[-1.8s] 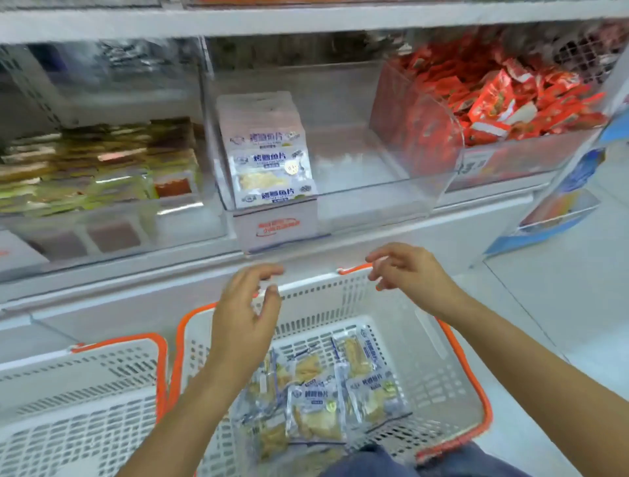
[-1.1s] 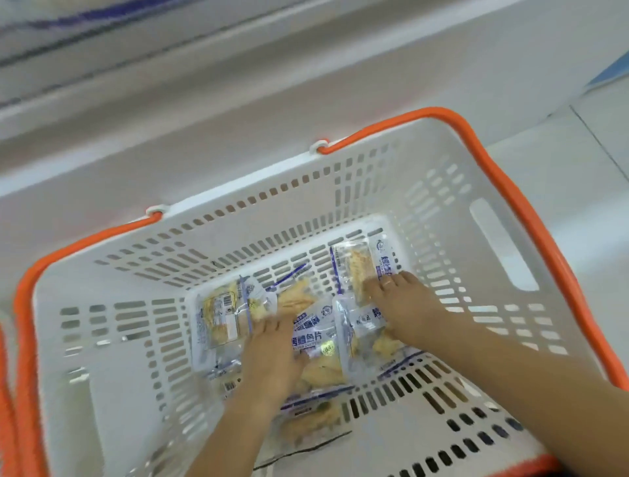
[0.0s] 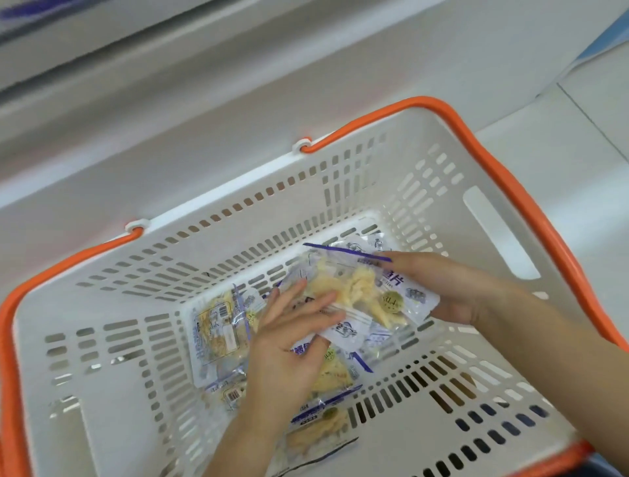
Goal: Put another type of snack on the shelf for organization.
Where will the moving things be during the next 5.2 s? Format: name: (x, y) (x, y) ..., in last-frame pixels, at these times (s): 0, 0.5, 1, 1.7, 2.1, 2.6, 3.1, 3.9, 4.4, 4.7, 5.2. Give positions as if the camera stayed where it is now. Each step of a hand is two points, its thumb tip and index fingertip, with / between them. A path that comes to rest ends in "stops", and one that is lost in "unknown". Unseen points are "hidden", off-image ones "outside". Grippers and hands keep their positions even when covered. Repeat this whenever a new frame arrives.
white and purple fish snack packet: (369, 290) (367, 277) (382, 292) hidden hidden hidden hidden hidden hidden hidden hidden
white and purple fish snack packet: (329, 315) (333, 289) (321, 282) (384, 278) (372, 300) hidden hidden hidden hidden hidden hidden
white and purple fish snack packet: (329, 372) (329, 372) (329, 372) (318, 354) (343, 345) (354, 327) (384, 346) hidden hidden hidden hidden
white and purple fish snack packet: (218, 332) (218, 332) (218, 332) (218, 332) (218, 332) (222, 317) (216, 290) hidden hidden hidden hidden
left hand: (331, 321)/(345, 300) (351, 297)/(336, 271) (341, 278)/(294, 237) (315, 361)/(310, 336) (341, 328)/(346, 312) (270, 346)/(217, 295) (182, 320)/(172, 292) unknown
right hand: (366, 266)/(353, 276) (363, 256)/(347, 247) (358, 260)/(330, 261) (380, 275)/(381, 247) (359, 301)/(349, 275) (359, 334)/(348, 310) (362, 301)/(353, 261) unknown

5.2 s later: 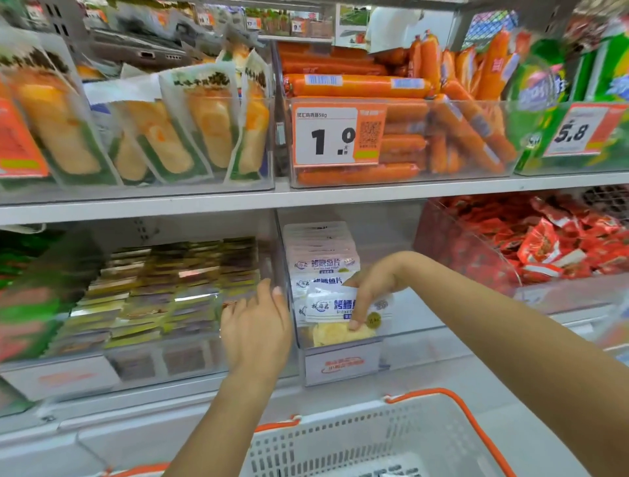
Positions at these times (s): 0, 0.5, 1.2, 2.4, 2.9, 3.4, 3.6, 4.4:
white and purple fish snack packet: (342, 318) (339, 324) (334, 301) (339, 311) (335, 309) (333, 308) (335, 297) (337, 318)
left hand: (272, 291)/(265, 294) (271, 290)/(268, 305) (270, 291)/(269, 309) (293, 287)/(290, 297) (290, 289)/(286, 303) (289, 287)/(283, 309) (290, 287)/(284, 312) (285, 298)/(282, 285)
right hand: (355, 327)/(339, 314) (346, 335)/(334, 302) (334, 304)/(372, 233) (362, 297)/(373, 299) (358, 309)/(370, 305) (340, 320)/(353, 298) (344, 307)/(372, 285) (399, 301)/(389, 291)

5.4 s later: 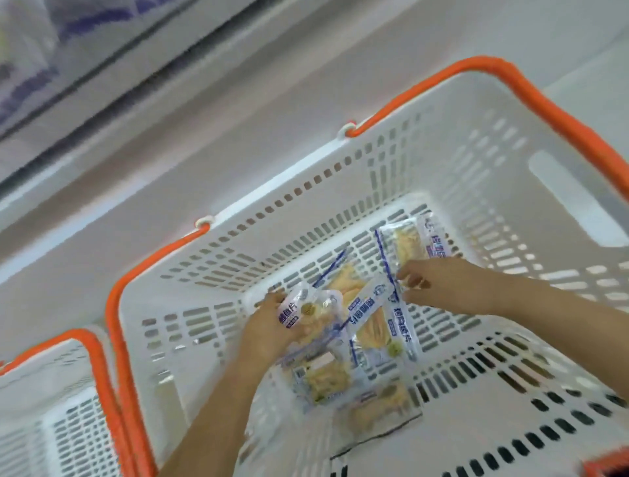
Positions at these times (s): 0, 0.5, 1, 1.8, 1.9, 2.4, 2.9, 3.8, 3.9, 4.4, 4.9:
white and purple fish snack packet: (310, 317) (336, 262) (313, 268) (423, 269) (424, 268) (584, 322) hidden hidden hidden hidden hidden
white and purple fish snack packet: (356, 292) (371, 300) (383, 259) hidden hidden hidden hidden hidden hidden hidden hidden
white and purple fish snack packet: hidden hidden hidden (342, 281) (343, 289) (245, 325) hidden hidden hidden hidden hidden
left hand: (312, 323)/(281, 288) (346, 268)/(337, 256) (319, 267)/(303, 268) (352, 295)/(319, 266) (348, 295)/(318, 276) (224, 319)/(232, 323) unknown
right hand: (396, 293)/(392, 274) (403, 304)/(393, 287) (400, 257)/(400, 257) (427, 269)/(422, 254) (429, 266)/(423, 248) (518, 214)/(523, 203) unknown

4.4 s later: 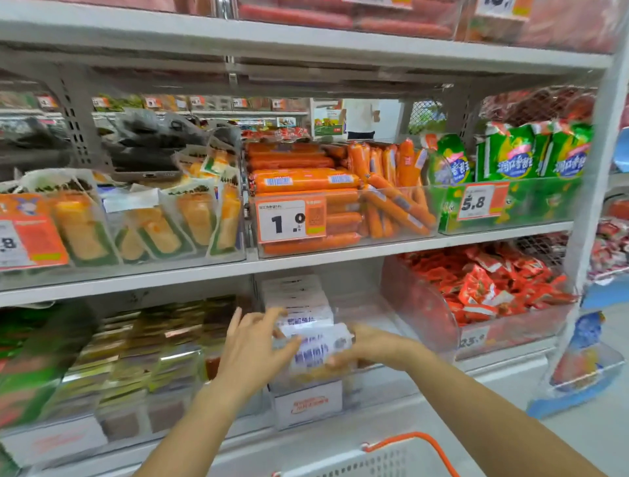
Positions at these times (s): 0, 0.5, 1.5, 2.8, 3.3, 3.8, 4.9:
white and purple fish snack packet: (316, 354) (311, 366) (309, 363) hidden hidden hidden hidden
left hand: (304, 333)/(290, 308) (289, 325)/(267, 294) (280, 326)/(271, 306) outside outside outside outside
right hand: (329, 366)/(321, 350) (326, 378)/(327, 355) (328, 342)/(337, 322) outside outside outside outside

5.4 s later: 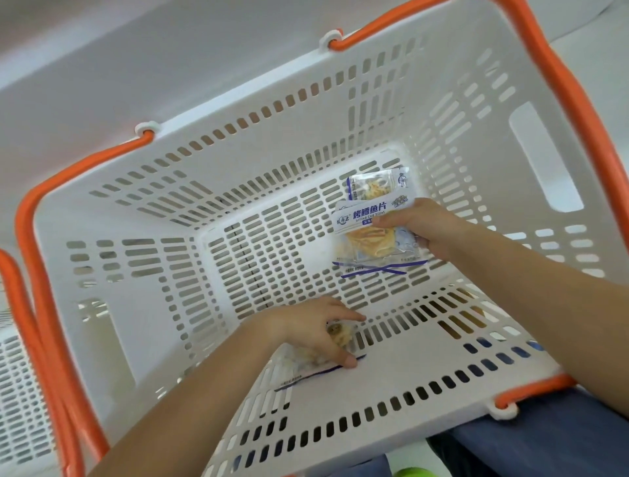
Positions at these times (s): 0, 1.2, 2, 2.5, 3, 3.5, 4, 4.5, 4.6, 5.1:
white and purple fish snack packet: (324, 346) (283, 302) (387, 242) (396, 220) hidden hidden hidden hidden hidden hidden
white and purple fish snack packet: (378, 186) (378, 186) (391, 183) (298, 203) hidden hidden hidden hidden hidden hidden
left hand: (356, 361)/(365, 315) (277, 299)/(260, 282) (380, 186)/(372, 155) (279, 208)/(268, 184) unknown
right hand: (367, 222)/(374, 218) (359, 228)/(372, 221) (389, 237)/(390, 225) (401, 217)/(400, 200) unknown

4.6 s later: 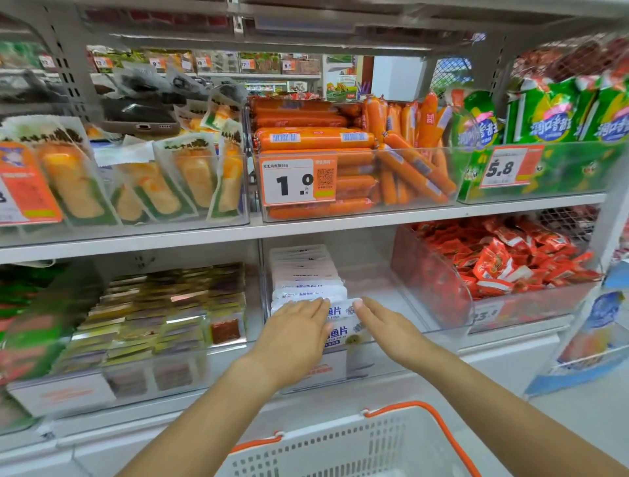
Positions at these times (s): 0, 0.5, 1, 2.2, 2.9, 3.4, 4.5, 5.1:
white and purple fish snack packet: (339, 329) (320, 349) (320, 349) (320, 349) (320, 349) (320, 349) (320, 349) (315, 346)
left hand: (330, 321)/(328, 291) (313, 313)/(310, 311) (321, 314)/(312, 315) (271, 283)/(260, 273) (269, 294)/(266, 278) stops
right hand: (353, 301)/(348, 302) (348, 310)/(351, 324) (349, 318)/(348, 317) (330, 273)/(332, 282) (335, 254)/(326, 277) (308, 248)/(320, 260) (322, 318)/(355, 354) (334, 330)/(368, 346)

